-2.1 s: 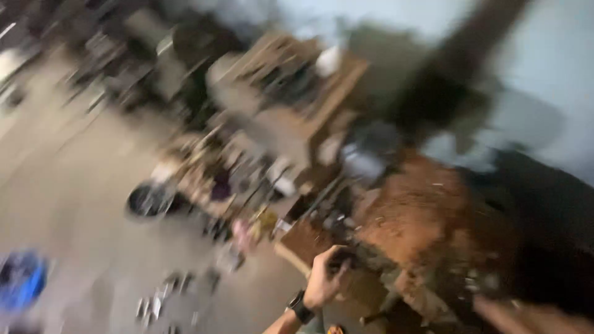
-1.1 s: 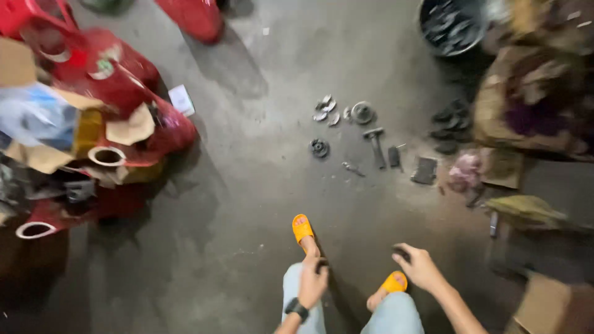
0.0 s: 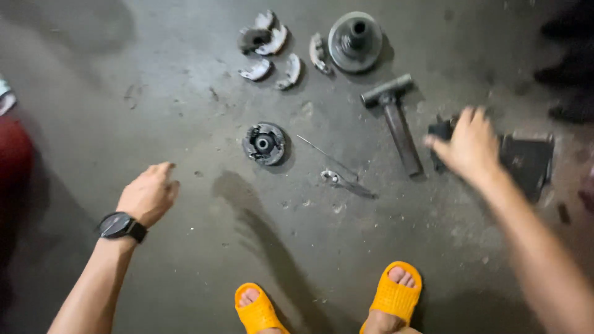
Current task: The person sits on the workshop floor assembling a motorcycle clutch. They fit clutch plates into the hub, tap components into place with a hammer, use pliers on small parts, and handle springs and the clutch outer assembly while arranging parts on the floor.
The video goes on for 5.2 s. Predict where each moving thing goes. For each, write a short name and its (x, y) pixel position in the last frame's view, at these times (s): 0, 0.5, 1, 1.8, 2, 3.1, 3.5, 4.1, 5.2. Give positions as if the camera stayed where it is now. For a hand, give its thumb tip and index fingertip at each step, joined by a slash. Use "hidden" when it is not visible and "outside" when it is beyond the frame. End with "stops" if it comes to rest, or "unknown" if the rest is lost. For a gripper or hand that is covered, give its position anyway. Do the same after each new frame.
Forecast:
round clutch hub plate: (265, 144) (265, 144) (265, 144) (295, 177) (301, 176) (310, 177) (306, 170) (306, 175) (316, 170)
ring of worn clutch shoes: (265, 144) (265, 144) (265, 144) (297, 176) (302, 176) (311, 176) (306, 170) (306, 175) (316, 170)
black-handled screwdriver: (442, 139) (337, 166) (339, 203) (308, 205) (309, 207) (318, 197) (329, 181) hidden (317, 197)
metal pliers: (345, 184) (345, 184) (340, 193) (354, 174) stops
left hand: (177, 184)/(171, 166) (224, 208)/(222, 192) (246, 182)/(244, 158) (299, 202)/(290, 156) (307, 198)/(294, 159) (317, 200)/(296, 163) (309, 192)/(304, 180) (271, 171)/(273, 165) (313, 197)/(305, 155)
right hand: (428, 146)/(466, 115) (340, 176)/(350, 162) (348, 208)/(355, 194) (319, 207)/(312, 191) (321, 209)/(315, 194) (325, 197)/(327, 193) (329, 180)/(332, 173) (339, 176)/(341, 176) (328, 197)/(325, 187)

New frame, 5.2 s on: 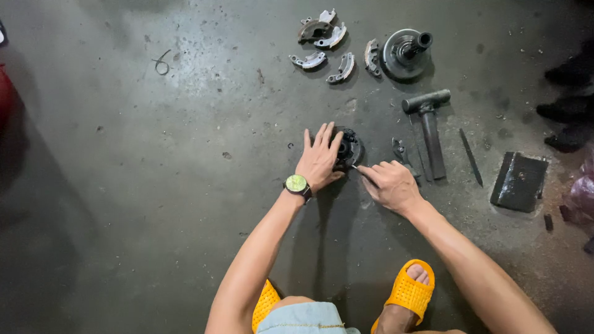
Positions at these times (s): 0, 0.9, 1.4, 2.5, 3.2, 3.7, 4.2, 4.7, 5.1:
black-handled screwdriver: (366, 177) (359, 170) (377, 161) (369, 168) (361, 168) (359, 163) (357, 170) (358, 170) (350, 166)
left hand: (340, 177)/(338, 132) (346, 167)/(341, 159) (341, 169)/(344, 163) (336, 161)/(347, 130) (343, 164)/(336, 123) (344, 167)/(343, 128) (345, 167)/(342, 127) (344, 167)/(338, 129) (339, 167)/(337, 131)
right hand: (364, 178)/(362, 167) (355, 168)/(355, 163) (372, 164)/(372, 160) (370, 168)/(373, 167) (363, 174)/(358, 160) (369, 173)/(357, 164) (353, 167)/(352, 170) (357, 171)/(357, 165) (353, 175)/(349, 166)

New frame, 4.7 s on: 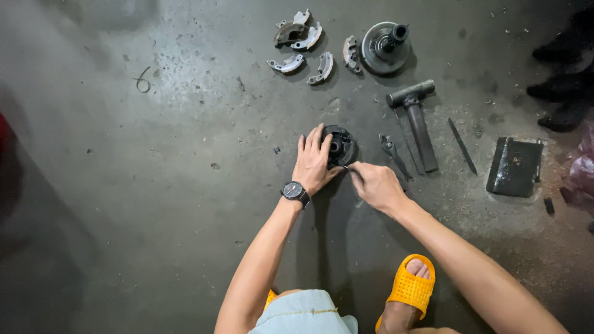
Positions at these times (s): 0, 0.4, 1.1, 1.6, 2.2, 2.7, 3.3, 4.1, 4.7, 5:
round clutch hub plate: (337, 147) (337, 147) (340, 145) (333, 145) (324, 150) (319, 157) (322, 156) (314, 160) stops
ring of worn clutch shoes: (339, 147) (338, 147) (341, 145) (333, 145) (324, 150) (319, 157) (322, 156) (314, 160) stops
metal hammer: (417, 122) (417, 122) (417, 122) (407, 105) (425, 118) (341, 169) (337, 165) (430, 120) stops
black-handled screwdriver: (355, 173) (348, 169) (373, 169) (381, 162) stops
left hand: (341, 171)/(330, 134) (336, 171)/(329, 136) (343, 170)/(335, 142) (325, 169)/(329, 160) (304, 167)/(281, 133) (329, 179)/(302, 138) (331, 178)/(301, 137) (283, 173)/(276, 154) (285, 160)/(280, 156) (257, 163)/(260, 163)
right hand: (353, 175)/(353, 169) (350, 178)/(345, 170) (363, 167)/(365, 164) (395, 122)/(408, 111) (415, 138)/(422, 128) (336, 187)/(339, 160) (334, 184)/(334, 157) (383, 124)/(382, 117) (330, 171)/(331, 165) (312, 178)/(316, 174)

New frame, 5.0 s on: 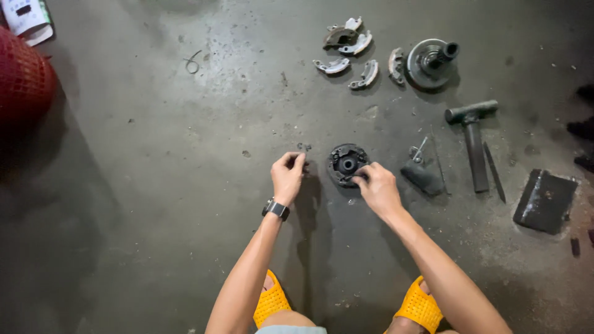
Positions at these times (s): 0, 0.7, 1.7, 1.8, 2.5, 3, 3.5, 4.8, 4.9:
round clutch hub plate: (348, 165) (348, 165) (350, 163) (355, 160) (356, 165) (359, 163) (359, 161) (364, 184) (364, 184)
ring of worn clutch shoes: (348, 165) (348, 165) (350, 163) (356, 157) (357, 164) (360, 161) (360, 159) (264, 137) (254, 142)
metal hammer: (474, 143) (474, 143) (385, 178) (370, 180) (376, 180) (373, 172) (370, 174) (490, 149) (493, 147)
left hand: (302, 155)/(303, 156) (289, 170)/(291, 173) (366, 187)/(342, 141) (368, 187)/(343, 140) (369, 187)/(345, 139) (368, 189)/(352, 140) (367, 183)/(348, 135) (282, 154)/(243, 117) (275, 157)/(232, 121)
right hand: (355, 179)/(360, 175) (353, 136)/(347, 125) (392, 202)/(396, 175) (378, 203)/(380, 174) (386, 205)/(387, 175) (385, 201)/(385, 173) (382, 198)/(383, 170) (473, 188)/(481, 175) (456, 189)/(462, 178)

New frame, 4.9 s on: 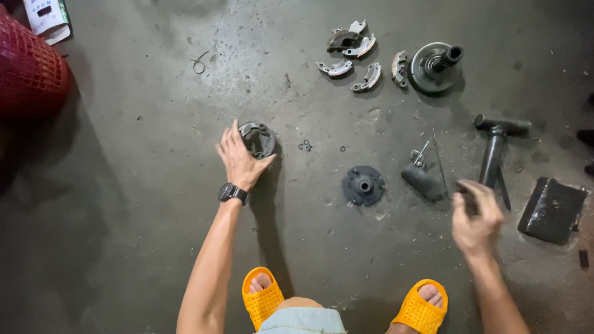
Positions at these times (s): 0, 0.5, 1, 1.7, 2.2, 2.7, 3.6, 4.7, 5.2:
round clutch hub plate: (364, 186) (362, 188) (366, 182) (353, 175) (354, 174) (353, 172) (347, 171) (349, 176) (350, 177)
curved clutch shoe: (343, 39) (343, 39) (343, 39) (343, 39) (343, 39) (343, 39) (343, 39) (373, 176) (361, 205)
left hand: (276, 157)/(235, 120) (341, 159)/(343, 153) (366, 192)/(362, 182) (352, 189)/(354, 182) (352, 186)/(354, 176) (353, 186)/(355, 176) (346, 182)/(348, 173) (344, 184)/(345, 179) (345, 186)/(346, 181)
right hand: (455, 194)/(461, 182) (379, 203)/(377, 194) (377, 191)/(379, 182) (366, 200)/(365, 193) (360, 198)/(363, 190) (360, 193)/(366, 186) (372, 89)/(373, 78) (380, 190)/(390, 178) (361, 216)/(365, 188)

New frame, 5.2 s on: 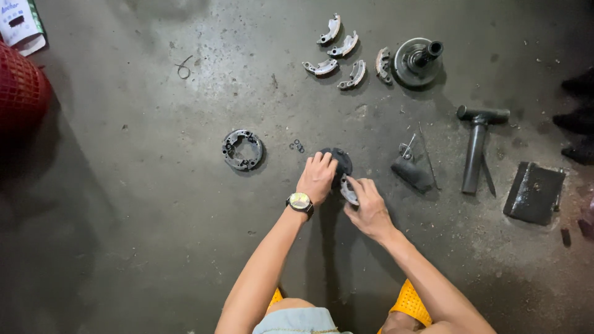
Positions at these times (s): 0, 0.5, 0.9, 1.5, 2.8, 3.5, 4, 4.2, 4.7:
round clutch hub plate: (337, 164) (337, 164) (337, 163) (332, 159) (332, 157) (326, 155) (332, 160) stops
curved clutch shoe: (348, 191) (345, 195) (345, 194) (345, 189) (293, 178) (294, 173) (295, 166) (303, 149) (305, 147)
curved clutch shoe: (345, 46) (345, 46) (345, 46) (341, 41) (347, 173) (352, 177) (352, 187) (334, 200) (333, 200)
curved clutch shoe: (331, 30) (331, 30) (331, 30) (331, 30) (331, 30) (329, 33) (361, 151) (355, 158) (349, 162)
right hand: (349, 202)/(352, 174) (344, 206)/(345, 180) (356, 173)/(362, 150) (356, 52)/(342, 39) (345, 180)/(346, 161) (334, 40)/(328, 28) (359, 157)/(359, 144) (354, 167)/(352, 149) (353, 173)/(346, 152)

